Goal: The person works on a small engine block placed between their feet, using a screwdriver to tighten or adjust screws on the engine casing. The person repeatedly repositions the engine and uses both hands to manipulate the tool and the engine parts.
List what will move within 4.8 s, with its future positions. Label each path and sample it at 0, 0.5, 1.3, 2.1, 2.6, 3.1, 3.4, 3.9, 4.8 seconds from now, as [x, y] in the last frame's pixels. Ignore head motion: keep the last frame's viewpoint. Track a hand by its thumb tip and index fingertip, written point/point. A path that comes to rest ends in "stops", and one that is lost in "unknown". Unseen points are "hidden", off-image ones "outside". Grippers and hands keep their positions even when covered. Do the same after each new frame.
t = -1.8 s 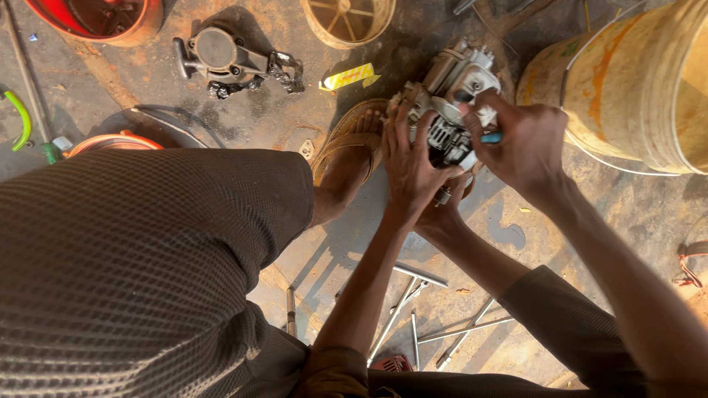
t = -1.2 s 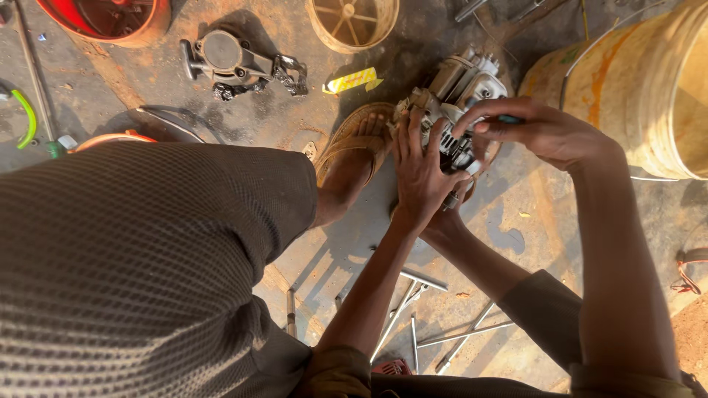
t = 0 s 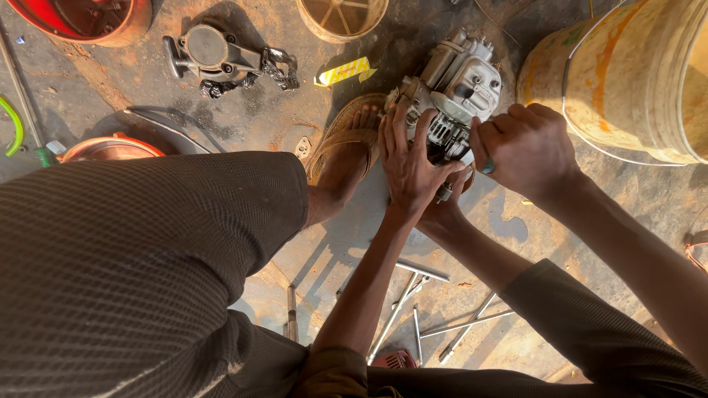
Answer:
blue T-handle screwdriver: [487, 164] [489, 141] [489, 122] [494, 117] [474, 122] [489, 116] [501, 116] [509, 144] [475, 147]
right hand: [474, 123]/[492, 137] [493, 110]/[491, 135] [469, 143]/[459, 136] [501, 81]/[503, 77] [484, 130]/[491, 130] [468, 126]/[480, 118] [464, 135]/[455, 131] [501, 85]/[515, 83] [484, 139]/[499, 144]

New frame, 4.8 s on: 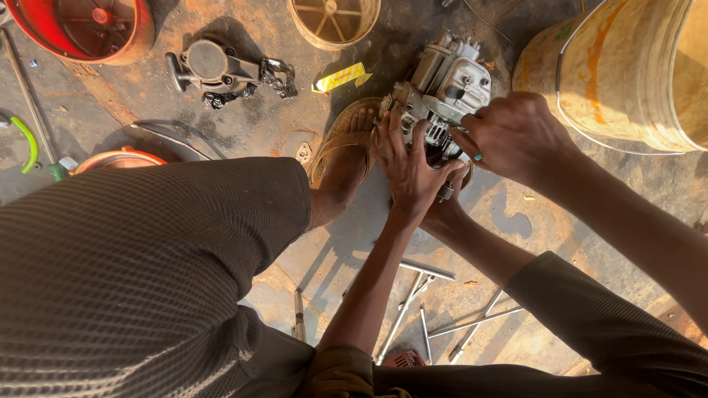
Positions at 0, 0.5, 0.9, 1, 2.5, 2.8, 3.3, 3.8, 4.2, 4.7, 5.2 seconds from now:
small silver engine block: [440, 102] [444, 106] [442, 109] [443, 108] [453, 113] [450, 111] [450, 111] [443, 102] [446, 89] [440, 96] [441, 103]
blue T-handle screwdriver: [473, 149] [474, 152] [470, 143] [473, 139] [511, 133] [505, 134] [490, 130] [479, 142] [475, 124] [490, 129] [493, 129]
left hand: [469, 165]/[428, 125] [468, 167]/[428, 132] [466, 168]/[428, 136] [465, 168]/[429, 136] [465, 170]/[435, 125] [465, 169]/[435, 124] [464, 170]/[433, 120] [464, 163]/[425, 105] [460, 153]/[419, 94] [457, 153]/[418, 97] [457, 161]/[421, 105]
right hand: [481, 141]/[496, 144] [478, 144]/[488, 145] [475, 133]/[483, 146] [475, 137]/[481, 143] [509, 138]/[501, 134] [501, 137]/[497, 136] [491, 144]/[488, 139] [504, 142]/[509, 134] [501, 144]/[509, 127] [458, 146]/[475, 85] [466, 139]/[491, 117]

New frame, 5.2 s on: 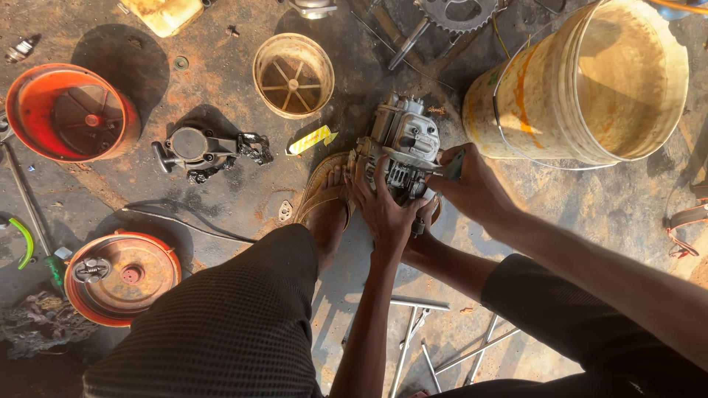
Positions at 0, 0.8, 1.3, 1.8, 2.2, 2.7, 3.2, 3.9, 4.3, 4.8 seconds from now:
blue T-handle screwdriver: [450, 169] [450, 166] [449, 164] [438, 175] [430, 183] [437, 176] [444, 168] [440, 174] [440, 168] [439, 192]
right hand: [428, 181]/[447, 159] [451, 171]/[439, 159] [429, 162]/[448, 175] [469, 182]/[407, 186] [435, 192]/[446, 184] [462, 185]/[437, 184] [428, 182]/[448, 166] [429, 188]/[444, 160] [447, 187]/[433, 164] [459, 180]/[426, 161]

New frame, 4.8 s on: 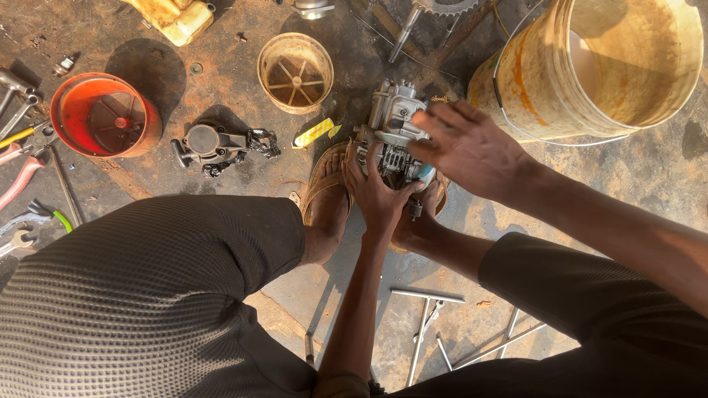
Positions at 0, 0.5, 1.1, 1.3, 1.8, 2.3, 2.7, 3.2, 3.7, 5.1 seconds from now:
blue T-handle screwdriver: [424, 166] [414, 155] [402, 141] [410, 157] [407, 156] [395, 161] [385, 164] [369, 192] [353, 173] [469, 85]
left hand: [428, 184]/[376, 144] [419, 168]/[381, 135] [408, 158]/[410, 146] [409, 157]/[405, 149] [396, 159]/[408, 144] [406, 155]/[397, 152] [401, 159]/[397, 148] [400, 165]/[397, 159] [399, 160]/[399, 147] [403, 135]/[406, 120]
right hand: [443, 153]/[408, 137] [450, 165]/[418, 157] [420, 150]/[433, 132] [425, 160]/[424, 137] [416, 152]/[413, 151] [419, 155]/[411, 149] [415, 169]/[408, 161] [440, 153]/[443, 154] [405, 182]/[385, 146] [464, 97]/[454, 60]

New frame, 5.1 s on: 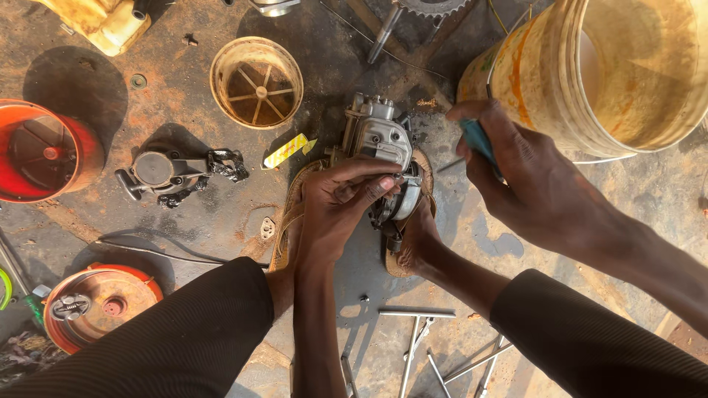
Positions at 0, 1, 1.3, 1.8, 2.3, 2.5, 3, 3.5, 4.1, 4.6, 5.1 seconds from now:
blue T-handle screwdriver: [473, 142] [442, 99] [432, 117] [426, 140] [426, 136] [428, 138] [395, 147] [429, 161] [410, 141] [388, 167] [383, 171]
left hand: [390, 185]/[394, 166] [396, 160]/[356, 131] [410, 167]/[351, 134] [415, 162]/[350, 131] [411, 160]/[350, 128] [411, 161]/[352, 128] [409, 165]/[354, 131] [411, 166]/[352, 122] [402, 158]/[387, 125] [411, 153]/[392, 144] [407, 153]/[405, 137]
right hand: [467, 154]/[456, 111] [441, 106]/[432, 78] [435, 128]/[429, 100] [422, 148]/[431, 127] [421, 125]/[430, 120] [421, 124]/[430, 127] [428, 157]/[401, 158] [451, 197]/[404, 166] [446, 196]/[409, 166] [432, 143]/[411, 119] [457, 127]/[438, 111]

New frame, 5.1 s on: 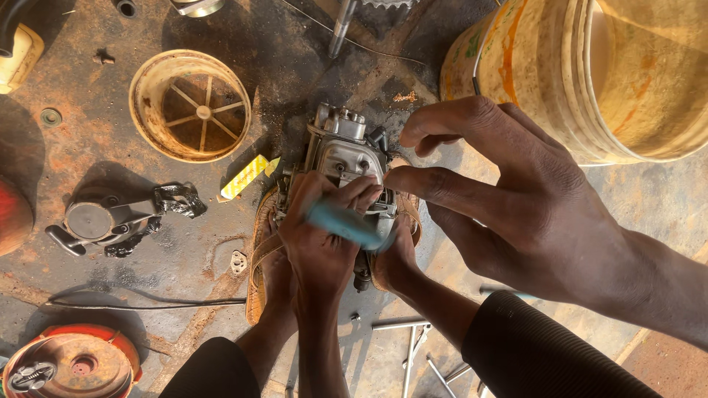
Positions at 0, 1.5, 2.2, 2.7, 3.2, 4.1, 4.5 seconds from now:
small silver engine block: [343, 180] [334, 183] [327, 180] [326, 177] [326, 181] [322, 176] [319, 184]
blue T-handle screwdriver: [346, 222] [347, 193] [342, 177] [349, 205] [324, 190] [324, 206] [324, 212]
left hand: [373, 196]/[368, 179] [352, 190]/[331, 158] [355, 189]/[322, 154] [382, 197]/[313, 147] [371, 200]/[316, 151] [347, 183]/[327, 154] [344, 211]/[333, 216]
right hand: [425, 196]/[396, 187] [383, 263]/[348, 202] [391, 195]/[340, 168] [358, 243]/[364, 212] [351, 227]/[339, 194] [379, 236]/[299, 210] [370, 279]/[322, 257]

